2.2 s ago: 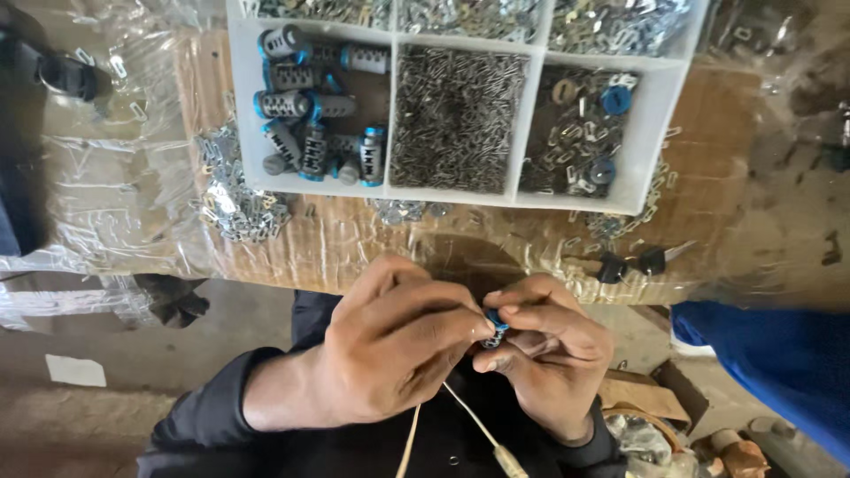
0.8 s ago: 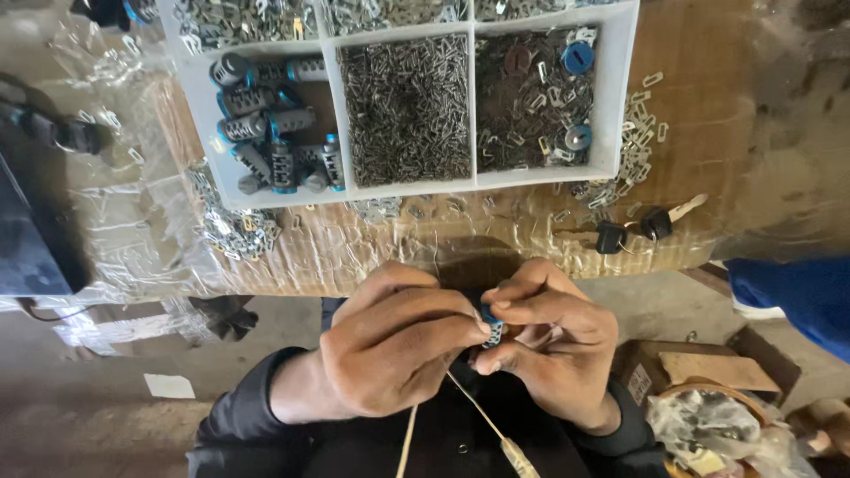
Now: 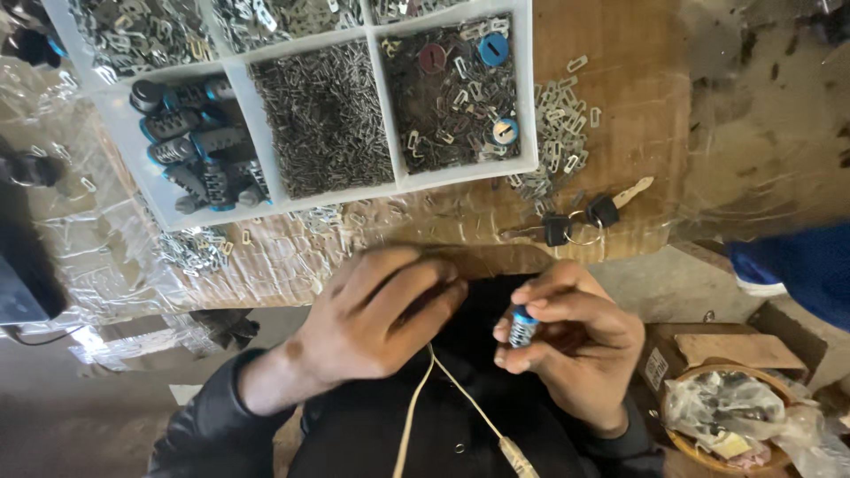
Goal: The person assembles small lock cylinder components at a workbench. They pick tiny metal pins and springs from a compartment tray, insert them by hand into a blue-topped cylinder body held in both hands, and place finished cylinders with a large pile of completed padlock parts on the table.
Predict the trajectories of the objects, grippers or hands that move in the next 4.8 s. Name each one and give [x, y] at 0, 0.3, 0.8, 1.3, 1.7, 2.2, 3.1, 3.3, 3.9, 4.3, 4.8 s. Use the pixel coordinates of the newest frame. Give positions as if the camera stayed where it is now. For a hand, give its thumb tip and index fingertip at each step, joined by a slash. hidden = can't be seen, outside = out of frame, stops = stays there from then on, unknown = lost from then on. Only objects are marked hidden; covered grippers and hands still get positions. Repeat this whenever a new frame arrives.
blue-topped grey lock cylinder: [522, 328] [471, 322] [360, 355] [380, 347] [403, 337] [384, 341] [338, 390] [428, 375] [530, 316] [537, 352] [435, 357]
left hand: [444, 300]/[457, 273] [450, 346]/[445, 337] [308, 382]/[292, 384] [357, 397]/[334, 377] [347, 324]/[336, 284] [322, 372]/[287, 365] [252, 346]/[244, 328] [294, 304]/[276, 310] [327, 346]/[321, 330] [392, 299]/[396, 266] [369, 292]/[373, 258]
right hand: [507, 347]/[532, 307] [464, 351]/[473, 308] [365, 385]/[363, 333] [405, 381]/[406, 325] [405, 364]/[404, 312] [385, 376]/[391, 318] [342, 431]/[334, 359] [428, 412]/[433, 353] [542, 359]/[558, 290] [535, 399]/[561, 337] [437, 383]/[444, 325]

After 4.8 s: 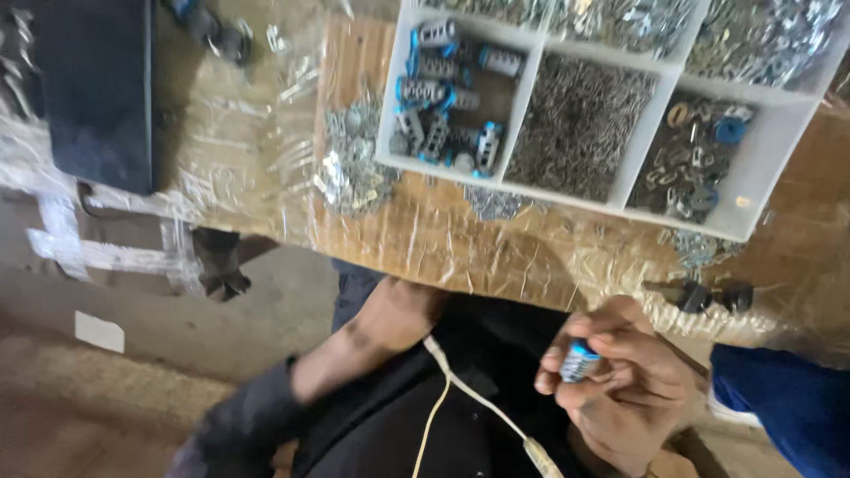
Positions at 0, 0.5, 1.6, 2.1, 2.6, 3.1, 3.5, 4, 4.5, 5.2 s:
blue-topped grey lock cylinder: [579, 361] [553, 341] [510, 311] [525, 294] [556, 356] [667, 321] [448, 263] hidden hidden hidden
blue-topped grey lock cylinder: [433, 33] [433, 33] [433, 33] [433, 33] hidden hidden hidden hidden hidden [668, 50]
left hand: [442, 289]/[459, 262] [358, 334]/[360, 324] [440, 256]/[413, 180] [454, 288]/[466, 276] [543, 367]/[573, 310] [584, 277]/[587, 261] [390, 272]/[400, 264] [294, 54]/outside [461, 41]/[472, 15] [551, 73]/[568, 46]
right hand: [572, 382]/[598, 338] [541, 371]/[564, 318] [514, 343]/[518, 287] [515, 324]/[535, 275] [572, 392]/[566, 345] [680, 333]/[680, 312] [469, 265]/[463, 250] [526, 274]/[641, 118] [593, 75]/[625, 6] [666, 53]/[658, 12]

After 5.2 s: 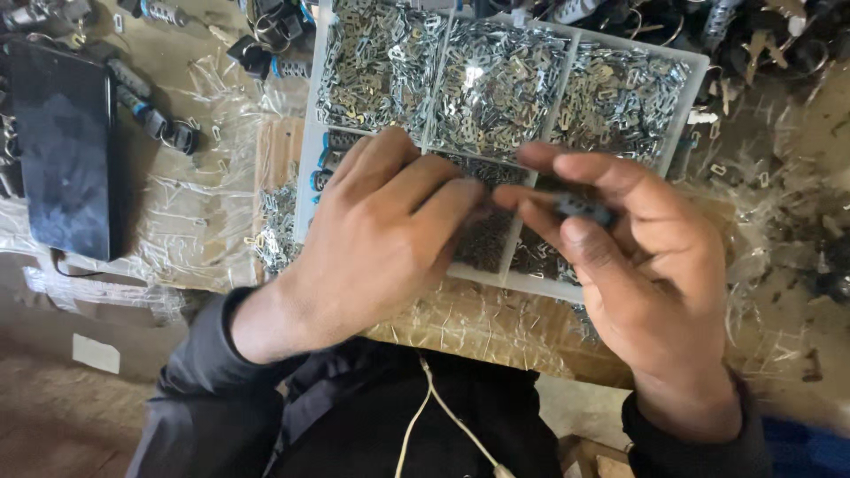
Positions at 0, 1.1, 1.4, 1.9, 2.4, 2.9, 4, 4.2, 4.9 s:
blue-topped grey lock cylinder: [582, 208] [542, 205] [535, 214] [529, 244] [534, 219] [526, 233] [532, 225] [527, 234] [515, 242]
left hand: [454, 217]/[467, 194] [471, 219]/[479, 188] [486, 237]/[488, 213] [479, 240]/[459, 228] [485, 207]/[472, 189] [498, 245]/[492, 219] [484, 228]/[486, 204] [485, 248]/[480, 221] [472, 256]/[457, 241]
right hand: [576, 218]/[568, 163] [539, 229]/[564, 169] [526, 233]/[553, 184] [506, 255]/[540, 225] [521, 237]/[546, 185] [522, 245]/[546, 215] [530, 238]/[550, 198] [519, 249]/[542, 214] [514, 256]/[535, 230]

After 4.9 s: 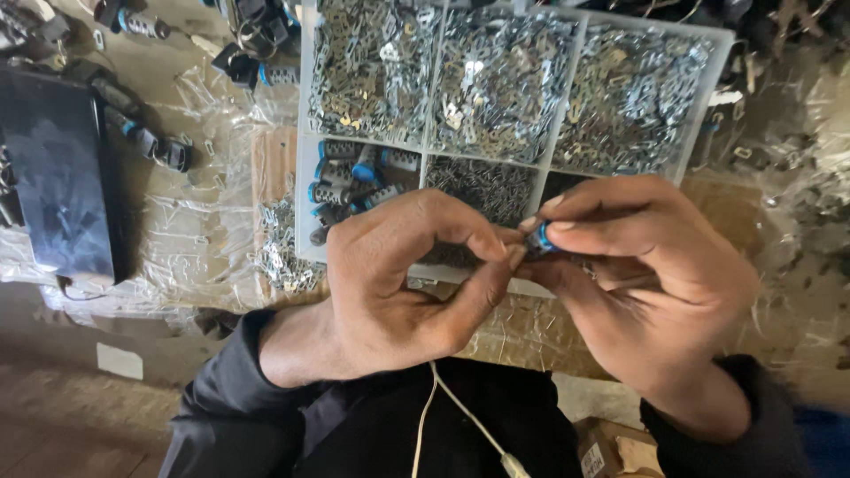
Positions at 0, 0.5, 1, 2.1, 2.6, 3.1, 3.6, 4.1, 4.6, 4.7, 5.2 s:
blue-topped grey lock cylinder: [538, 240] [563, 209] [545, 237] [551, 230] [547, 227] [559, 226] [556, 232] [554, 255] [580, 234] [647, 296] outside
left hand: [496, 260]/[482, 247] [493, 234]/[507, 208] [503, 235]/[486, 208] [502, 242]/[500, 215] [510, 242]/[501, 220] [510, 243]/[515, 218] [512, 242]/[499, 217] [504, 261]/[495, 256] [483, 266]/[502, 255] [481, 287]/[505, 274] outside
right hand: [540, 257]/[561, 230] [556, 236]/[582, 187] [540, 255]/[564, 214] [549, 242]/[576, 205] [548, 246]/[567, 214] [551, 244]/[579, 204] [550, 245]/[579, 207] [541, 252]/[576, 227] [551, 259]/[600, 201] [618, 332]/[675, 284] outside

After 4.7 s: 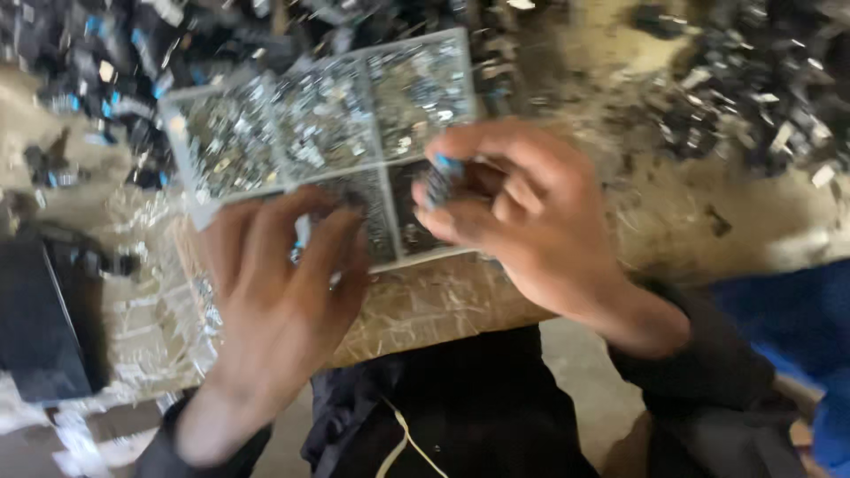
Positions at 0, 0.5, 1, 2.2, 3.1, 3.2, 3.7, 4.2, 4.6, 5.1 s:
blue-topped grey lock cylinder: [441, 179] [578, 407] [519, 373] [580, 281] [471, 305] [448, 325] [444, 364] [461, 346] [444, 336] [400, 330]
left hand: [353, 237]/[353, 212] [738, 87]/[745, 77] [557, 203]/[566, 192] [423, 323]/[431, 310] [373, 305]/[368, 263] [377, 294]/[365, 243] [385, 331]/[394, 308] [428, 336]/[422, 327] [399, 356]/[395, 331] [369, 363]/[369, 332]
right hand: [442, 218]/[449, 161] [572, 430]/[598, 397] [514, 395]/[532, 363] [569, 305]/[600, 264] [465, 332]/[476, 291] [449, 354]/[457, 307] [450, 379]/[448, 346] [460, 368]/[464, 325] [439, 368]/[443, 328] [419, 363]/[413, 326]

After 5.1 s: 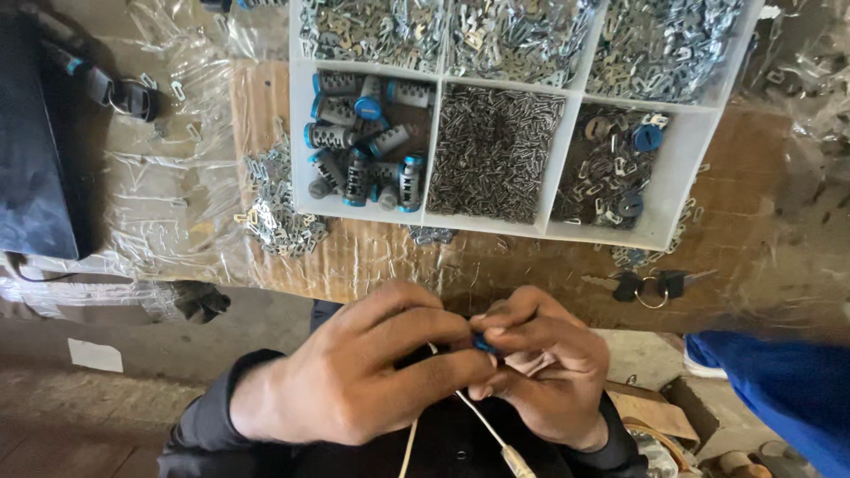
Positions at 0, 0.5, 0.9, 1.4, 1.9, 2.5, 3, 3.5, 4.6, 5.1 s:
blue-topped grey lock cylinder: [483, 345] [533, 293] [587, 238] [598, 168] [590, 189] [591, 191] [593, 204] [576, 215] [422, 364] [432, 363]
left hand: [441, 383]/[462, 354] [459, 387]/[475, 359] [492, 140]/[496, 114] [514, 173]/[512, 131] [539, 200]/[543, 169] [555, 189]/[546, 162] [542, 208]/[545, 176] [499, 253]/[489, 227] [370, 288]/[348, 236] [374, 312]/[361, 252]
right hand: [482, 380]/[491, 337] [483, 400]/[491, 354] [559, 270]/[620, 219] [554, 192]/[627, 144] [558, 211]/[632, 170] [549, 214]/[631, 179] [565, 207]/[622, 201] [540, 213]/[591, 208] [428, 390]/[423, 346] [431, 394]/[437, 346]

